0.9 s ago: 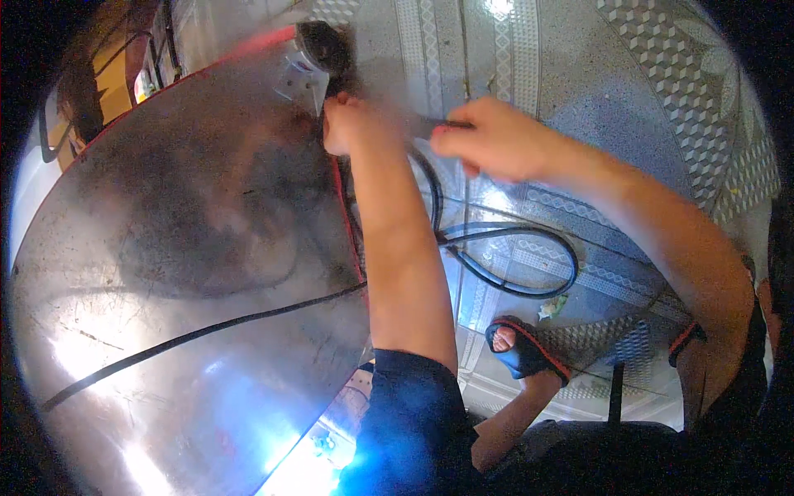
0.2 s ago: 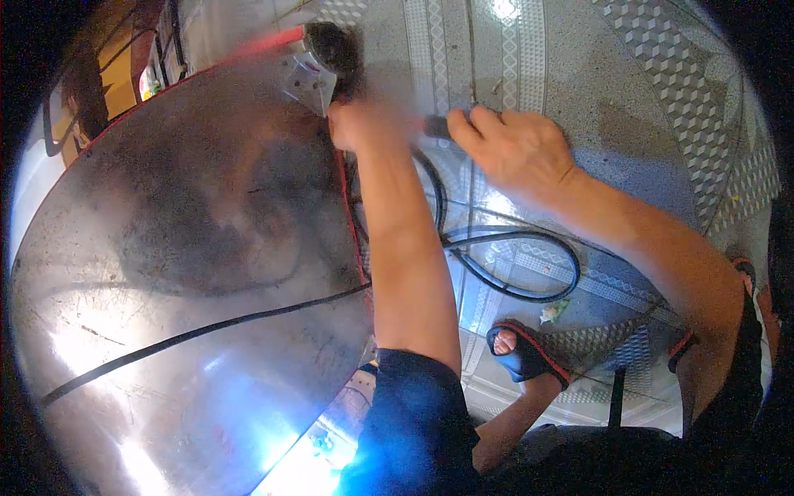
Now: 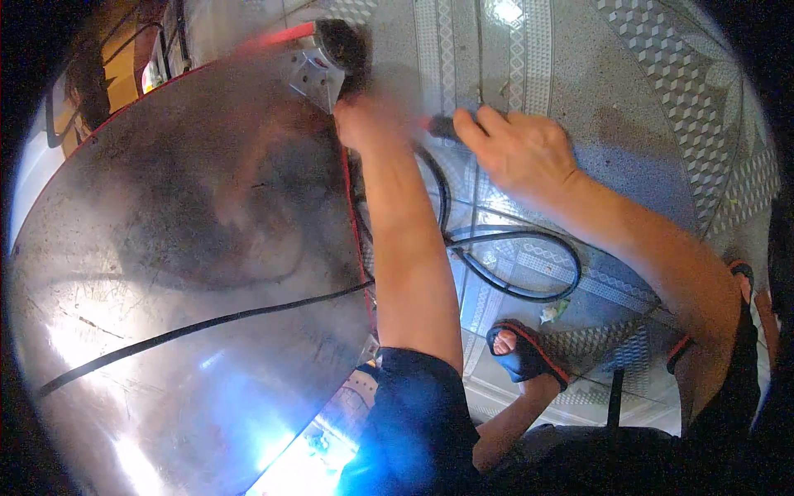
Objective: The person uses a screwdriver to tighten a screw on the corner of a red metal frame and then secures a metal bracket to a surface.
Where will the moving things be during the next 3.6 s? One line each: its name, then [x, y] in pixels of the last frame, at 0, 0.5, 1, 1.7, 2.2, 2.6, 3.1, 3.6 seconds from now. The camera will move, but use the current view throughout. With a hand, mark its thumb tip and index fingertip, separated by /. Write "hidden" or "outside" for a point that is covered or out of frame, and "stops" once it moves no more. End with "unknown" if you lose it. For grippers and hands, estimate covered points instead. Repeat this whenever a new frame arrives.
left hand: [357, 98]/[364, 103] [377, 110]/[376, 100] [390, 112]/[386, 104] [361, 107]/[365, 102] [350, 101]/[356, 99] [340, 106]/[354, 94] [341, 96]/[350, 97] [349, 95]/[361, 92]
right hand: [484, 146]/[474, 121] [458, 152]/[473, 144] [464, 137]/[472, 150] [456, 130]/[457, 166] [450, 152]/[474, 153] [444, 156]/[461, 169] [466, 146]/[474, 144] [479, 156]/[487, 136]

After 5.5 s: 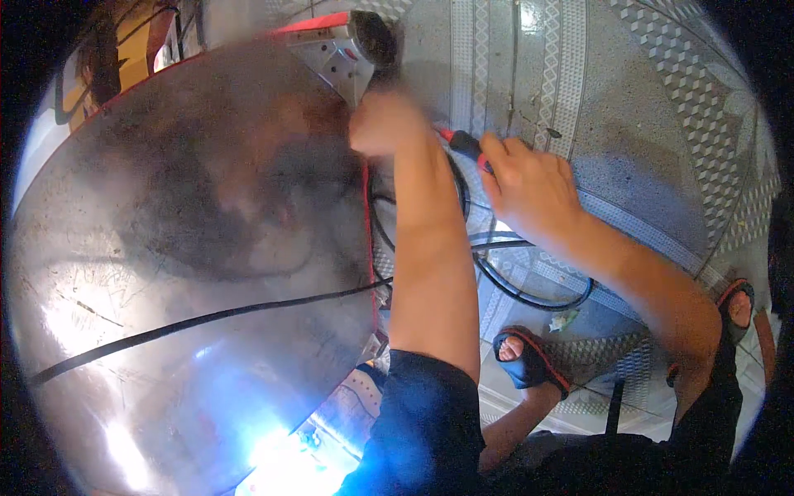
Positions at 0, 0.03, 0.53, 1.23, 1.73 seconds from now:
right hand: [491, 170]/[496, 148] [492, 171]/[494, 144] [477, 169]/[489, 173] [497, 164]/[498, 144] [499, 169]/[509, 154]

